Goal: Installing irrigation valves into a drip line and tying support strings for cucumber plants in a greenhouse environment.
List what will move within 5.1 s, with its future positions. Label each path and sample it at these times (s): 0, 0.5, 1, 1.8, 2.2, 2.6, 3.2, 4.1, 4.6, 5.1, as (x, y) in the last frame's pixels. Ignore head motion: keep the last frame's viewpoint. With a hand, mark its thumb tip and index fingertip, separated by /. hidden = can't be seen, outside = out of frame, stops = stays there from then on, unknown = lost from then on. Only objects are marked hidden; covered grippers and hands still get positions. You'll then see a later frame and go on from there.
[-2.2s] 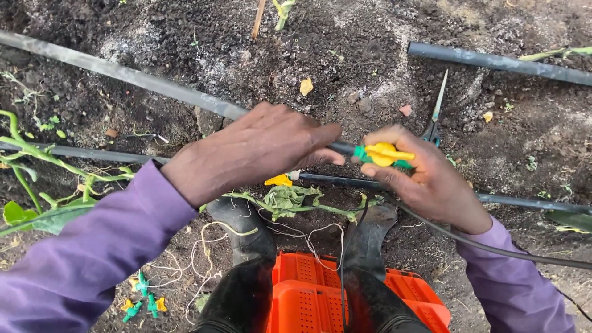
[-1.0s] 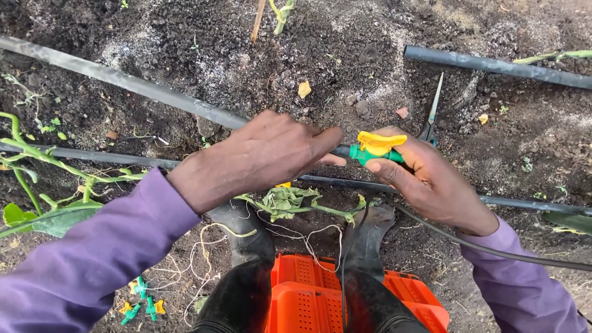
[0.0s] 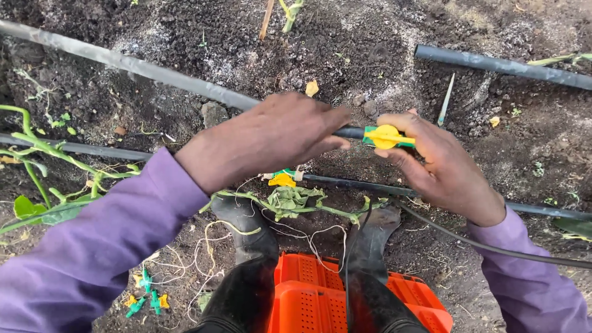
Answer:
green valve with yellow handle: (388, 138) (380, 148) (383, 145) (376, 154) (380, 135) (367, 154) (378, 125) (388, 121) (377, 143) (383, 139)
long grey-black drip hose: (179, 80) (178, 78) (177, 79) (170, 94) (175, 85) (164, 89) (170, 70) (176, 65) (174, 60) (174, 71)
left hand: (345, 150)/(332, 139) (325, 144)/(312, 130) (315, 128)/(303, 125) (315, 145)/(323, 145) (340, 137)/(331, 133) (340, 149)/(321, 148) (353, 123)/(334, 123) (340, 119)/(340, 111) (332, 122)/(346, 115) (334, 127)/(346, 112)
right hand: (385, 158)/(377, 121) (395, 149)/(384, 124) (383, 160)/(387, 124) (374, 169)/(373, 136) (368, 152)/(364, 133) (369, 165)/(367, 136) (362, 139)/(364, 122) (388, 126)/(388, 102) (393, 144)/(385, 117) (384, 156)/(399, 120)

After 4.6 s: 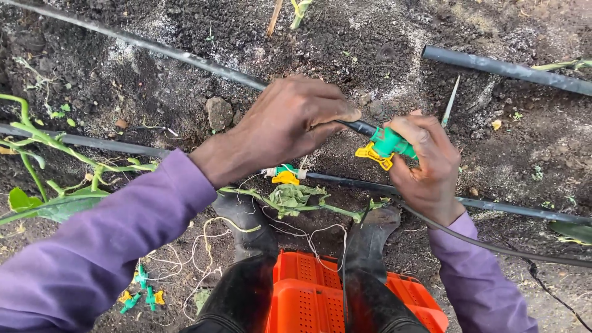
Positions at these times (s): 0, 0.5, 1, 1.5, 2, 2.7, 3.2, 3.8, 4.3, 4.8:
green valve with yellow handle: (384, 146) (390, 142) (390, 127) (392, 115) (395, 114) (395, 103) (397, 99) (396, 105) (394, 106) (391, 104)
left hand: (341, 125)/(355, 118) (342, 129)/(355, 114) (347, 128)/(358, 103) (365, 120)/(371, 102) (367, 119)/(378, 105) (362, 108)/(369, 93) (363, 110)/(372, 92) (373, 120)/(368, 102) (367, 118)/(364, 108) (328, 102)/(335, 85)
right hand: (399, 147)/(393, 121) (391, 159)/(407, 124) (391, 138)/(399, 117) (401, 123)/(407, 108) (405, 120)/(404, 109) (405, 124)/(420, 106) (414, 118)/(416, 98) (403, 114)/(396, 107) (397, 117)/(394, 110) (392, 113)/(395, 95)

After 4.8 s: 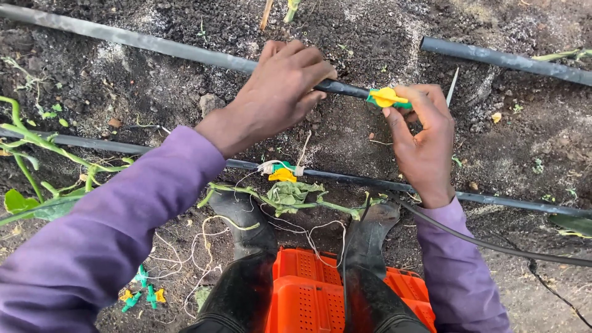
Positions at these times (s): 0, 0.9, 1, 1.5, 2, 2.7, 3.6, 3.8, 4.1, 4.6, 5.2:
green valve with yellow handle: (388, 98) (385, 85) stops
long grey-black drip hose: (179, 51) (178, 50) (177, 50) (164, 41) stops
white string: (311, 232) (311, 232) (311, 232) (311, 232) (311, 232) (299, 234) (305, 238) (295, 229) (294, 219) (296, 198) (303, 236)
left hand: (323, 98)/(330, 80) (285, 81)/(285, 60) (287, 85)/(287, 74) (293, 134)/(299, 127) (286, 159)/(293, 155) (265, 241)/(267, 231) (285, 258)/(286, 258) (289, 241)/(290, 240) (276, 228)/(282, 232) (227, 210)/(233, 218) (189, 222)/(196, 230)
right hand: (388, 107)/(392, 89) (401, 95)/(408, 84) (399, 106)/(404, 108) (309, 142)/(307, 136) (347, 139)/(361, 135) (347, 179)/(359, 183) (318, 211)/(325, 211) (296, 230)/(293, 225) (310, 220)/(302, 216) (368, 192)/(377, 202) (412, 223)/(407, 211)

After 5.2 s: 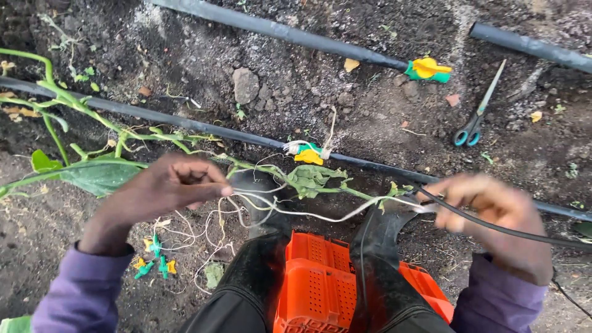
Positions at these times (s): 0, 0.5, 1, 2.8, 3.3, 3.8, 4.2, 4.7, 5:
white string: (328, 218) (351, 152) (414, 162) (404, 104) (382, 97) (441, 83) (404, 165) (396, 154) (448, 151)
left hand: (218, 193)/(223, 202) (272, 145)/(279, 156) (367, 142)/(356, 156) (171, 28)/(174, 37) (126, 1)/(124, 26) (282, 52)/(289, 65) (383, 103)/(372, 111) (415, 63)/(397, 59) (400, 81)/(401, 60)
right hand: (446, 215)/(440, 203) (445, 120)/(426, 125) (422, 161)/(418, 181) unknown

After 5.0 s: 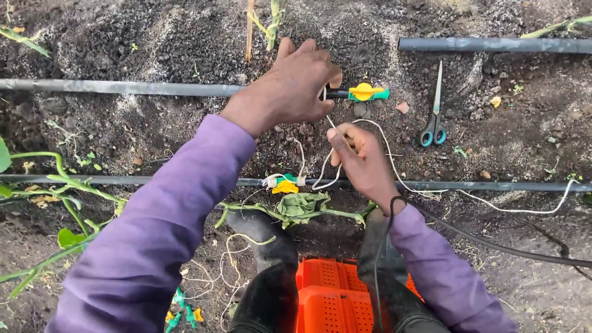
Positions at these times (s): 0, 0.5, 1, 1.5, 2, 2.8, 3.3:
green valve with yellow handle: (367, 93) (367, 93) (371, 100) (371, 117) (372, 116) (371, 127) (369, 125)
long grey-black drip hose: (165, 89) (167, 90) (170, 93) (171, 103) (174, 106) (170, 112) (169, 116)
white string: (392, 162) (394, 167) (402, 183) (400, 177) (403, 183) (378, 171) (357, 85)
left hand: (335, 109)/(333, 90) (330, 103)/(329, 90) (328, 110)/(332, 104) (327, 121)/(332, 121) (331, 124)/(340, 103) (336, 134)/(328, 128) (336, 135)/(326, 127)
right hand: (330, 133)/(330, 153) (331, 133)/(330, 154) (343, 127)/(333, 137) (339, 132)/(326, 128) (340, 126)/(330, 130) (350, 120)/(342, 119) (336, 102)/(336, 102)

